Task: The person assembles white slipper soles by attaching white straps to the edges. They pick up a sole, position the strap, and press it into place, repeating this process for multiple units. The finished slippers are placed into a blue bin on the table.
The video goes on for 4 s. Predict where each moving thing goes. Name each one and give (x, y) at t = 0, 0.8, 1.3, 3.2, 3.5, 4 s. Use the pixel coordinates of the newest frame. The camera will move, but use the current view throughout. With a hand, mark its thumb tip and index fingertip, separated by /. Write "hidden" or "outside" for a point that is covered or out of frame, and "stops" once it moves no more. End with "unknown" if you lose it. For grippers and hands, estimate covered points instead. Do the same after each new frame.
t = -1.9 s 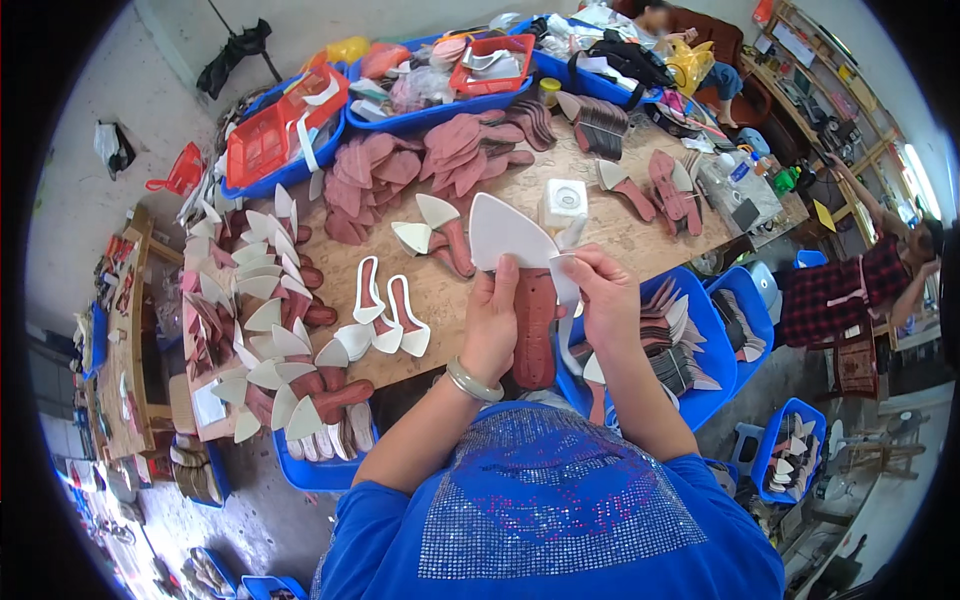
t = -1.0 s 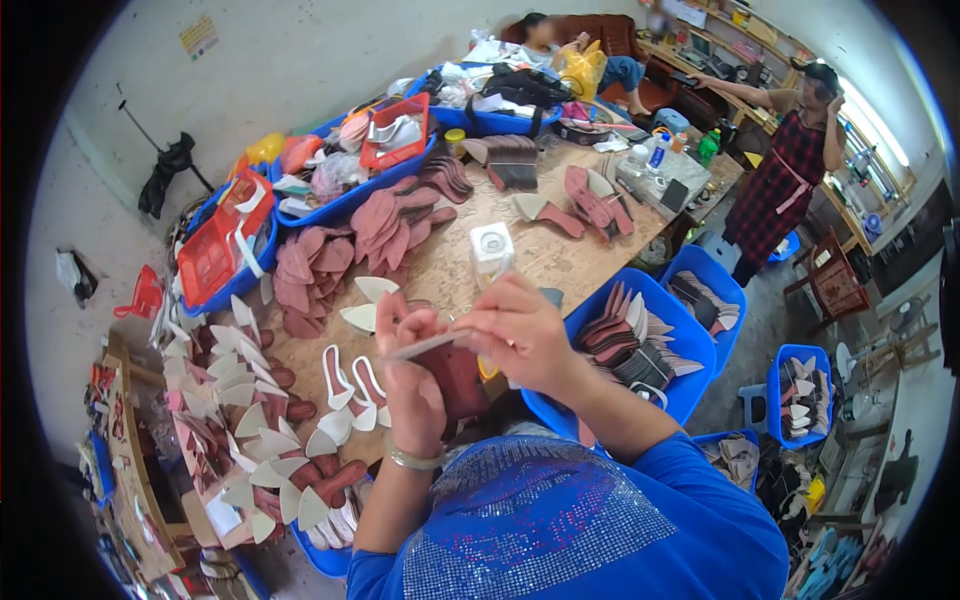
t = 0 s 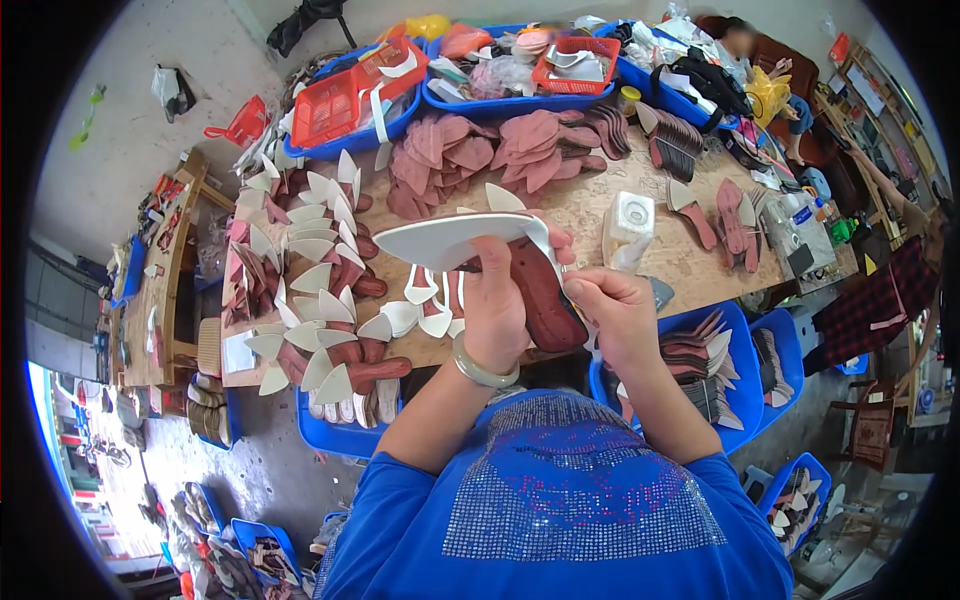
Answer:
red-brown insole with white pointed toe: (507, 264) (545, 232) (539, 270) (442, 264) (522, 309) (549, 318)
white edging strap: (567, 291) (588, 271) (571, 275) (504, 285) (528, 300) (587, 297)
left hand: (472, 237)/(538, 217) (523, 204)/(570, 206) (550, 252)/(573, 234) (473, 260)/(501, 235) (535, 308)/(532, 265) (560, 339)/(565, 316)
right hand: (569, 287)/(559, 282) (589, 269)/(581, 262) (564, 298)/(572, 289) (540, 322)/(540, 313) (555, 310)/(567, 309) (611, 272)/(609, 250)

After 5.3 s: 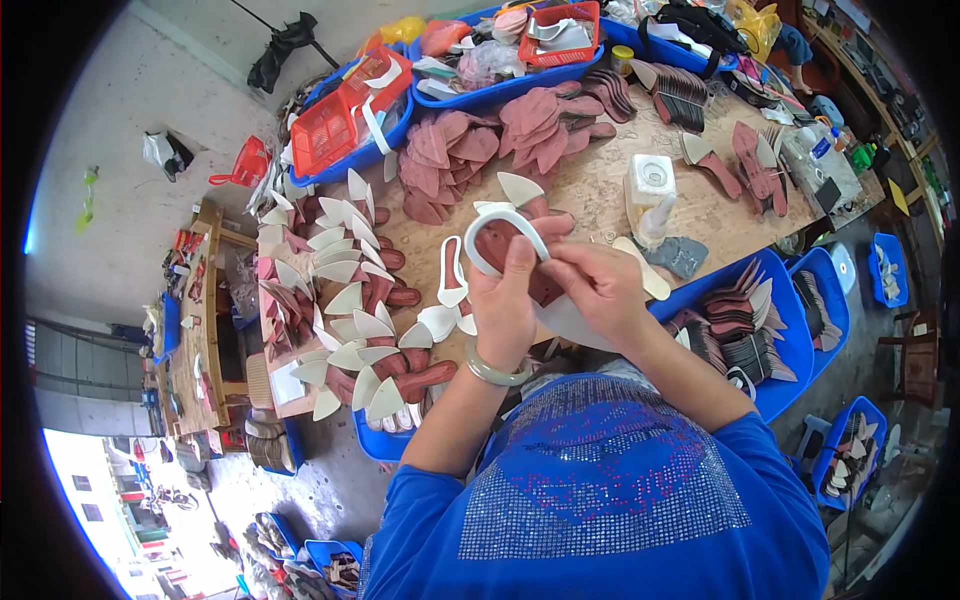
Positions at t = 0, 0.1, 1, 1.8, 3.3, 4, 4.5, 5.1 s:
red-brown insole with white pointed toe: (533, 280) (535, 282) (549, 287) (538, 300) (572, 390) (545, 309) (531, 329) (544, 379)
white edging strap: (507, 216) (510, 219) (492, 201) (474, 225) (587, 355) (575, 299) (565, 318) (538, 364)
left hand: (525, 237)/(537, 220) (539, 243)/(539, 224) (527, 224)/(526, 218) (516, 247)/(492, 214) (577, 376)/(581, 378) (555, 301)/(557, 284) (547, 332)/(552, 320) (562, 367)/(563, 358)
right hand: (549, 271)/(546, 252) (549, 268)/(544, 250) (567, 286)/(563, 272) (573, 296)/(564, 286) (595, 347)/(576, 302) (617, 255)/(602, 256) (598, 309)/(589, 299) (585, 355)/(577, 345)

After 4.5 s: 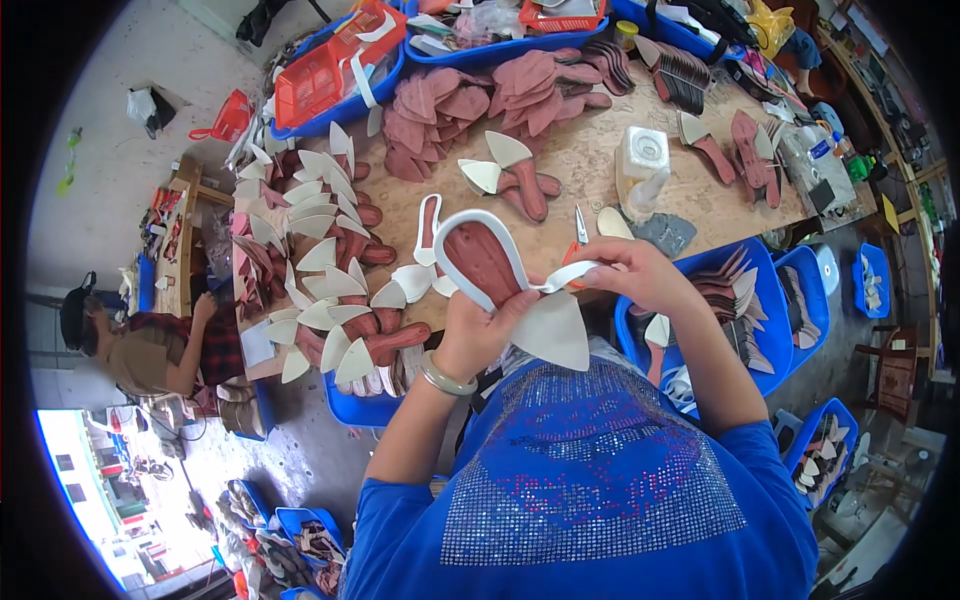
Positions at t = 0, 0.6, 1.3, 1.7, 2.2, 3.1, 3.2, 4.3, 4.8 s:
red-brown insole with white pointed toe: (513, 291) (528, 345) (581, 361) (576, 397) (513, 352) (486, 423) (480, 424) (465, 430) (512, 453)
white edging strap: (549, 282) (438, 339) (463, 359) (520, 399) (540, 274) (503, 363) (500, 363) (644, 320) (694, 320)
left hand: (530, 296)/(535, 283) (544, 335)/(545, 325) (588, 357)/(598, 350) (579, 393)/(584, 377) (518, 366)/(507, 336) (410, 434)/(466, 398) (428, 450)/(482, 409) (471, 436)/(480, 429) (523, 461)/(526, 464)
right hand: (585, 275)/(576, 264) (569, 323)/(560, 312) (604, 332)/(597, 319) (589, 356)/(577, 347) (633, 260)/(623, 234) (512, 471)/(501, 460) (506, 473)/(497, 459) (747, 352)/(757, 331) (796, 285)/(803, 283)

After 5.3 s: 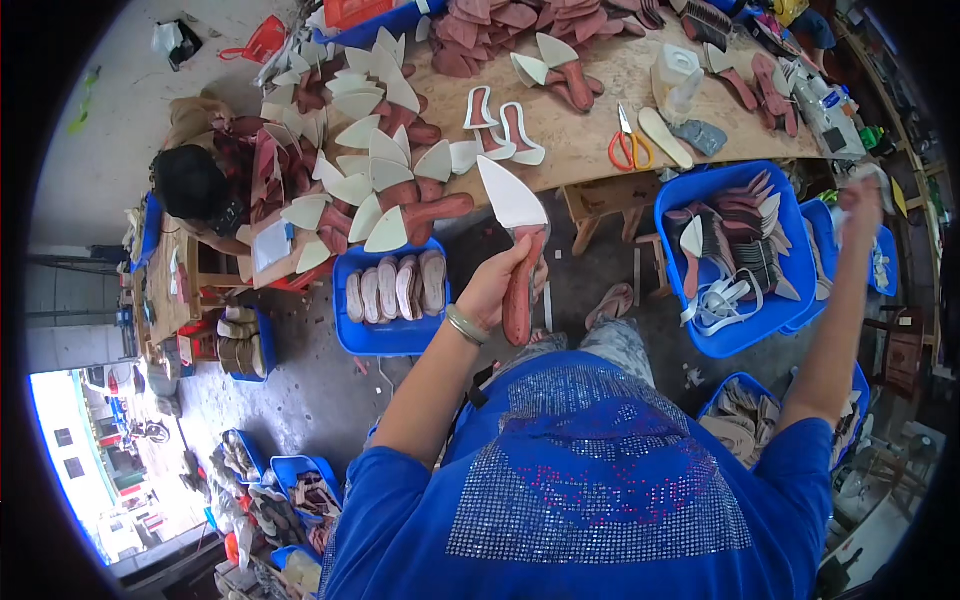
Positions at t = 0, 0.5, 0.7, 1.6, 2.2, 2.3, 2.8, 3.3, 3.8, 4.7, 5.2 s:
red-brown insole with white pointed toe: (525, 240) (530, 215) (552, 190) (568, 143) stops
white edging strap: (867, 177) (590, 251) (592, 255) (593, 278) (593, 278) (593, 278) (593, 278) (593, 278) hidden hidden hidden
long white edging strap: (723, 301) (723, 301) (723, 301) (730, 296) (771, 280) (766, 271) (695, 312) (650, 338) (539, 223) (660, 261) (637, 248)
left hand: (526, 242)/(540, 267) (545, 226)/(546, 223) (562, 201)/(557, 197) (576, 140)/(575, 139) (728, 275)/(730, 285) (733, 258)/(736, 264) (578, 332)/(585, 322) (437, 344)/(430, 332) (544, 215)/(567, 200) (462, 354)/(461, 346) (539, 289)/(534, 287)
right hand: (855, 185)/(858, 176) (600, 253)/(595, 236) (601, 278)/(597, 261) (677, 318)/(685, 314) (686, 323)/(676, 313) (663, 329)/(651, 321) (804, 285)/(800, 279) (843, 247)/(834, 236) (544, 277)/(532, 296) unknown

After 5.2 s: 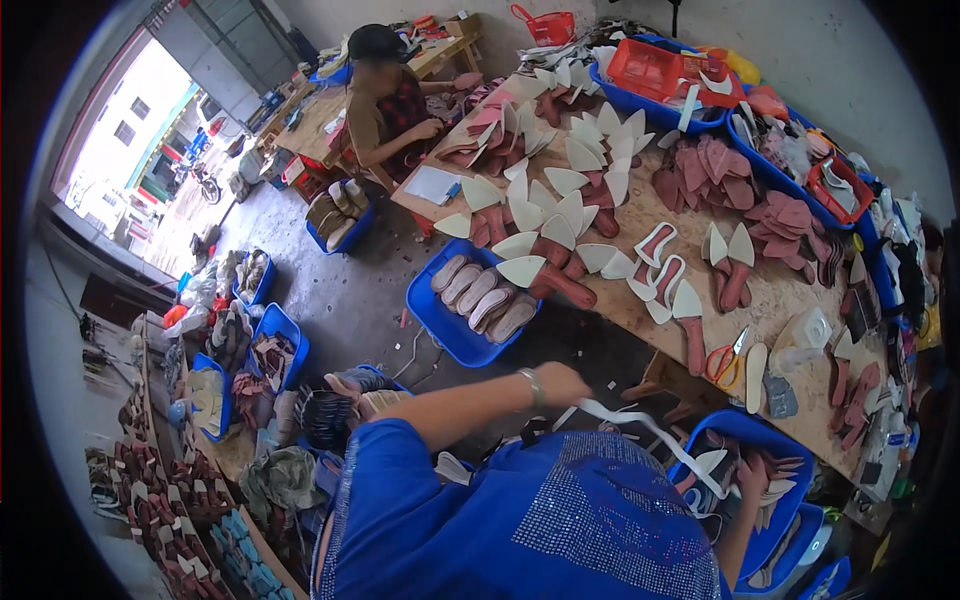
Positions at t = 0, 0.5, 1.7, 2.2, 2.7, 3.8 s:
long white edging strap: (660, 432) (641, 401) (660, 383) (675, 371) (669, 384) (669, 414)
orange-handled scissors: (727, 357) (727, 357) (720, 359) (737, 360) (688, 416) (730, 348)
left hand: (576, 403)/(574, 398) (598, 382)/(591, 381) (632, 339)/(635, 335) (636, 323)/(639, 330) (660, 359)/(662, 366) (614, 386)/(624, 374)
right hand: (740, 465)/(750, 453) (681, 431)/(673, 439) (716, 367)/(737, 359) (722, 370)/(740, 358) (670, 439)/(680, 403) (719, 353)/(732, 344)

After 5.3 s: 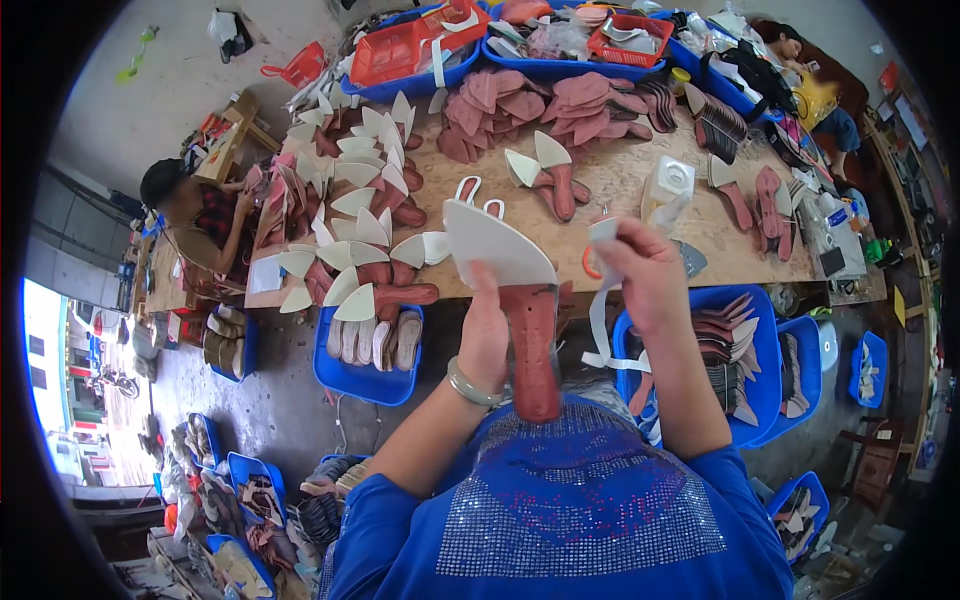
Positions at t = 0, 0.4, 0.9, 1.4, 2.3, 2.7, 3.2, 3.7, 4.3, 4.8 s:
red-brown insole with white pointed toe: (523, 295) (546, 296) (562, 300) (559, 311) (512, 284) (515, 301) (548, 311) (508, 283) (447, 285) (451, 276)
long white edging strap: (598, 318) (606, 330) (626, 334) (621, 347) (568, 319) (548, 319) (586, 381) (601, 365) (571, 340) (559, 339)
left hand: (469, 263)/(534, 259) (503, 267)/(564, 267) (528, 274)/(584, 270) (545, 283)/(592, 238) (445, 280)/(543, 249) (451, 313)/(551, 271) (519, 293)/(589, 277) (564, 305)/(577, 291) (477, 282)/(524, 273) (481, 275)/(524, 261)
right hand: (603, 241)/(599, 228) (610, 270)/(605, 260) (625, 283)/(622, 278) (612, 305)/(615, 283) (575, 321)/(557, 325) (551, 351)/(547, 341) (575, 325)/(586, 310) (580, 284)/(568, 230) (589, 359)/(592, 343) (576, 359)/(585, 347)

